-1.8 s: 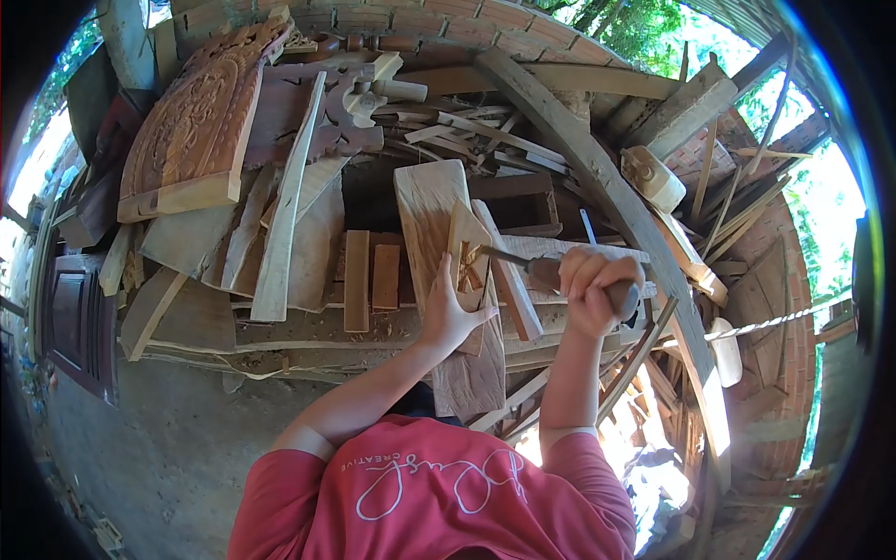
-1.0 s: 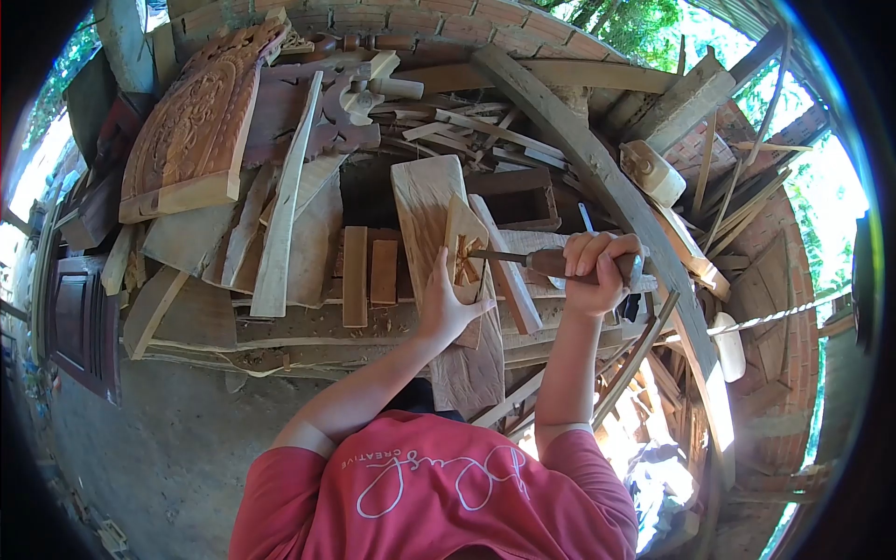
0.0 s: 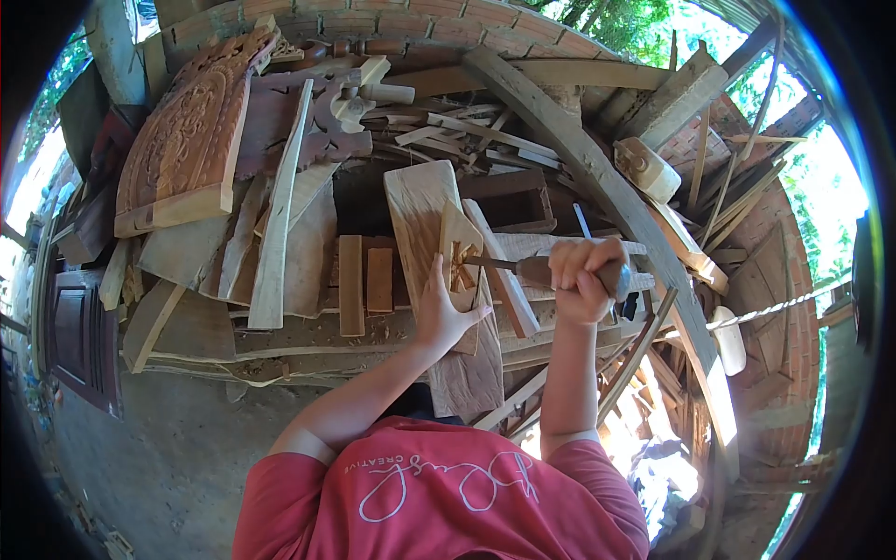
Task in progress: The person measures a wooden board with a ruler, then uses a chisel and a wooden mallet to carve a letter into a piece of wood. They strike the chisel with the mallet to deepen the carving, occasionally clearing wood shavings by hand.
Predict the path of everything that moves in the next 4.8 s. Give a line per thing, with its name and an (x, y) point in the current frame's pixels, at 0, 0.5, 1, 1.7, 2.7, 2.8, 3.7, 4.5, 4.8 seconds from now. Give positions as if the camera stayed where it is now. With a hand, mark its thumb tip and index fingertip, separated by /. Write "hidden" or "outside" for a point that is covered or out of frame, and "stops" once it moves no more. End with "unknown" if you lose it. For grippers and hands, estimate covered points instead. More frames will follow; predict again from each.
wooden-handled chisel: (540, 270) (554, 286) (563, 243) (563, 231) (581, 254) (578, 256) (551, 275) (538, 282) (533, 283)
wooden bar mallet: (501, 272) (501, 272) (501, 272) (498, 294) (772, 370) (615, 266) (722, 329) (734, 368) (674, 333)
left hand: (489, 309)/(438, 256) (493, 309)/(439, 248) (577, 263)/(564, 237) (575, 246)/(555, 231) (585, 264)/(583, 247) (584, 264)/(581, 247) (575, 288)/(574, 267) (566, 302)/(562, 279) (562, 299)/(558, 277)
right hand: (573, 271)/(589, 269) (586, 291)/(597, 286) (576, 269)/(605, 206) (503, 351)/(527, 341) (717, 414)/(708, 363) (607, 386)/(620, 353) (652, 390)/(659, 362) (655, 417)/(651, 383) (607, 398)/(608, 379)

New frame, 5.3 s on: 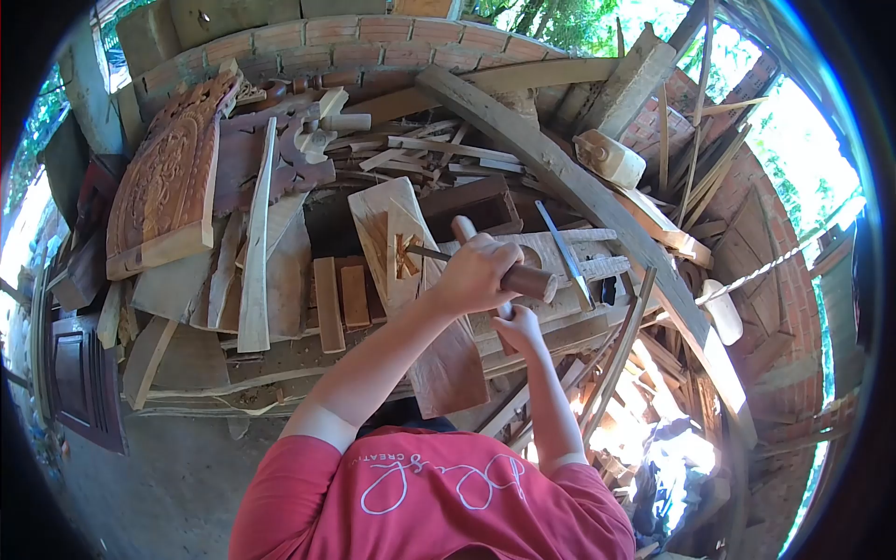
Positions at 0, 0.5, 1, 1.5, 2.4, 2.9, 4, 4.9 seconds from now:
wooden-handled chisel: (490, 272) (489, 271) (487, 270) (480, 274) (485, 288) (494, 281) (521, 292) (489, 260)
left hand: (513, 284)/(512, 261) (513, 285)/(512, 262) (507, 298)/(502, 258) (434, 287)/(384, 245) (431, 288)/(380, 245) (434, 286)/(380, 245) (349, 245)/(345, 234) (307, 298)/(305, 291)
right hand: (494, 321)/(503, 318) (481, 305)/(496, 301) (520, 287)/(536, 265) (522, 295)/(535, 282) (544, 302)/(534, 297) (552, 299)/(538, 294) (580, 313)/(570, 306) (536, 264)/(540, 251)

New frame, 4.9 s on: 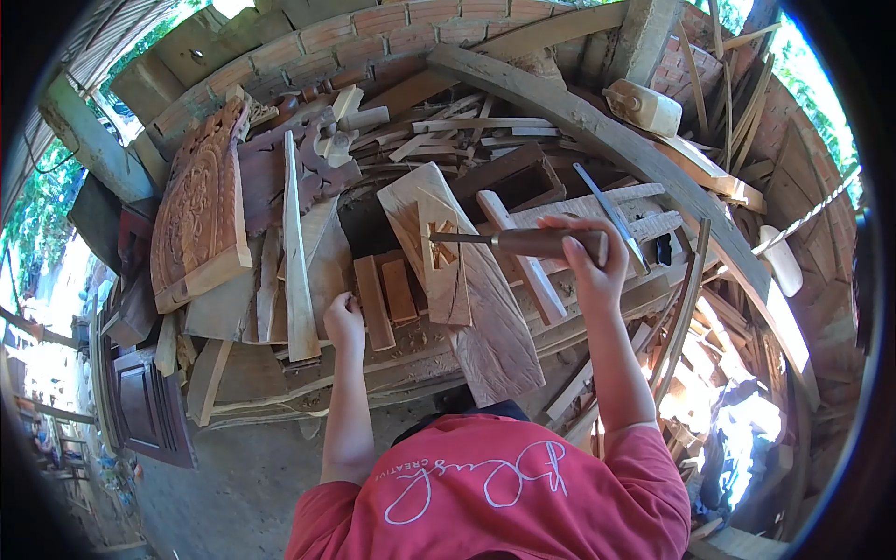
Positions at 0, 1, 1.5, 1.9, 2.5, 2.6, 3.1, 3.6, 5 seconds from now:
wooden-handled chisel: (515, 241) (444, 186) (430, 187) (451, 201) (455, 202) (455, 201) (446, 217) (444, 210) (399, 164)
left hand: (351, 300)/(348, 293) (471, 278)/(416, 244) (471, 277)/(415, 245) (470, 277)/(414, 246) (470, 276)/(413, 245) (469, 276)/(413, 244) (470, 277)/(414, 246) (470, 277)/(414, 245) (436, 155)/(425, 162)
right hand: (567, 239)/(570, 224) (424, 126)/(435, 132) (407, 125)/(418, 131) (443, 142)/(452, 148) (465, 145)/(474, 152) (466, 142)/(475, 150) (436, 170)/(446, 171) (439, 161)/(448, 163) (485, 161)/(491, 134)

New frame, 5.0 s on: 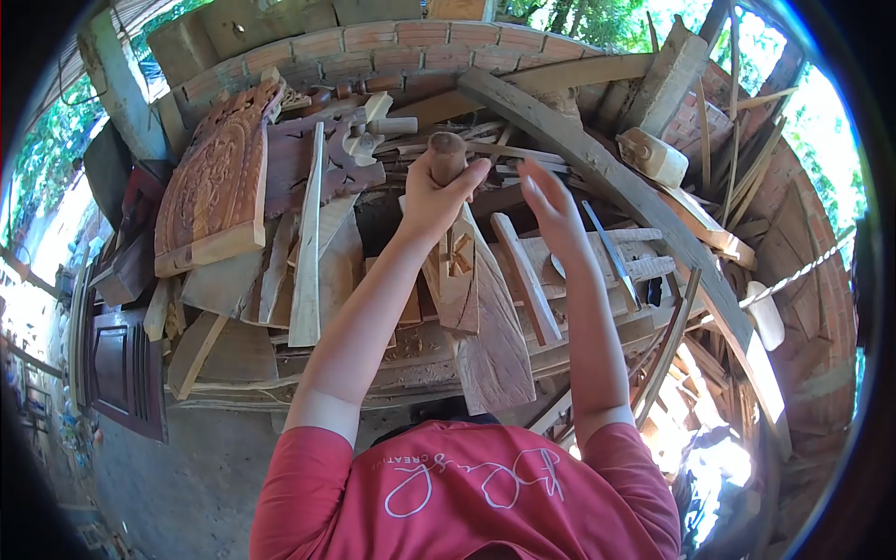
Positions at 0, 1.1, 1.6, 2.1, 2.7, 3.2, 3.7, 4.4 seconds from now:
wooden-handled chisel: (448, 171) (485, 176) (485, 176) (486, 180) (482, 183) (488, 182) (481, 187) (482, 189)
wooden bar mallet: (526, 277) (541, 233) (556, 118) (699, 158) (558, 118) (565, 137) (543, 209) (533, 265)
left hand: (483, 169)/(471, 173) (510, 182)/(498, 174) (510, 182)/(496, 175) (509, 188)/(499, 179) (507, 193)/(497, 182) (510, 194)/(503, 182) (505, 194)/(494, 184) (506, 195)/(495, 188)
right hand: (523, 183)/(526, 160) (559, 288)/(566, 290) (614, 218)/(625, 204) (693, 169)/(634, 144) (618, 221)/(612, 187) (632, 197)/(613, 190) (563, 266)/(578, 265) (495, 227)/(503, 222)

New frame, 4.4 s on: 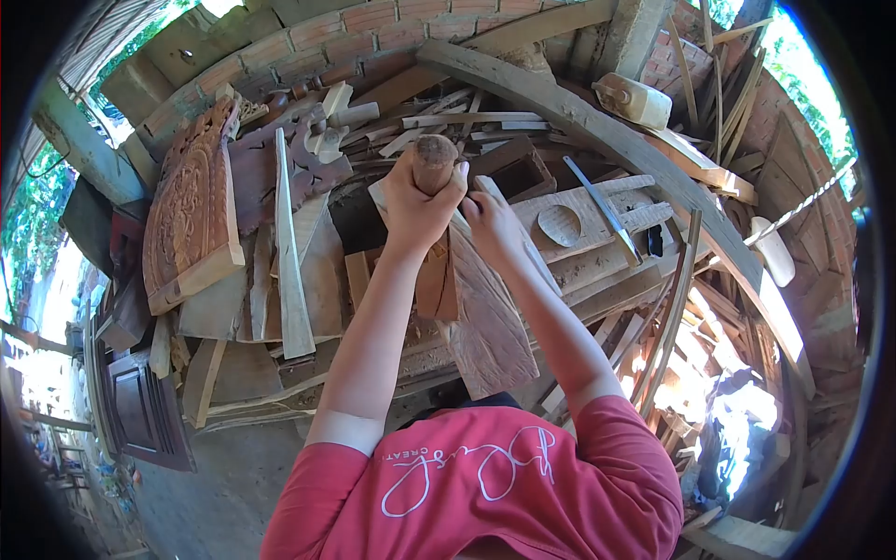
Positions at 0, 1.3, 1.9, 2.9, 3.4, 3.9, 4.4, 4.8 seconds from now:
wooden-handled chisel: (433, 168) (334, 233) (338, 259) (347, 243) (384, 176) (403, 174) stops
wooden bar mallet: (518, 237) (518, 237) (518, 237) (518, 237) (518, 237) (518, 237) (512, 233) (559, 106)
left hand: (460, 170)/(447, 164) (297, 213)/(295, 219) (279, 250)/(294, 255) (326, 211)/(323, 220) (413, 165)/(406, 174) (437, 171)/(425, 177) (431, 174)/(421, 173) (430, 174)/(421, 171)
right hand: (467, 202)/(476, 195) (431, 193)/(437, 201) stops

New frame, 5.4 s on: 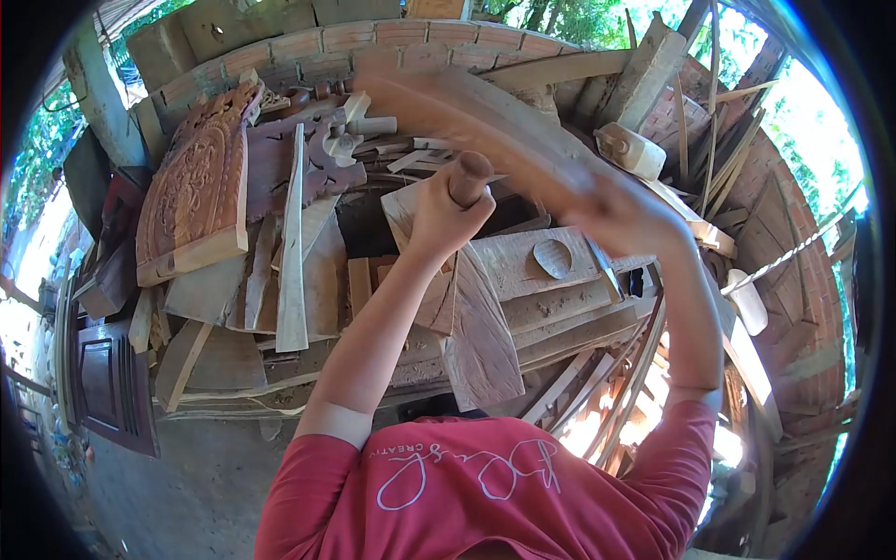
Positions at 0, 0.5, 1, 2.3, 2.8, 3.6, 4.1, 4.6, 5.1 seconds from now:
wooden-handled chisel: (466, 183) (459, 191) (445, 191) (437, 183) (451, 182) (438, 190) (428, 190) (390, 209) (364, 226)
wooden bar mallet: (483, 137) (585, 101) (484, 169) (462, 155) (630, 89) (541, 248) (536, 245) (545, 251) (545, 251)
left hand: (482, 194)/(473, 185) (478, 201)/(471, 192) (465, 200)/(457, 191) (460, 191)/(453, 182) (473, 190)/(465, 183) (465, 197)/(455, 195) (460, 192)/(446, 196) (396, 178)/(388, 186) (334, 182)/(332, 194)
right hand: (600, 192)/(579, 152) (610, 168)/(594, 137) (559, 252)/(558, 199) (532, 224)/(535, 166) (622, 148)/(608, 91) (547, 277)/(557, 274) (529, 262)/(543, 245) (454, 214)/(451, 214) (454, 214)/(451, 214)

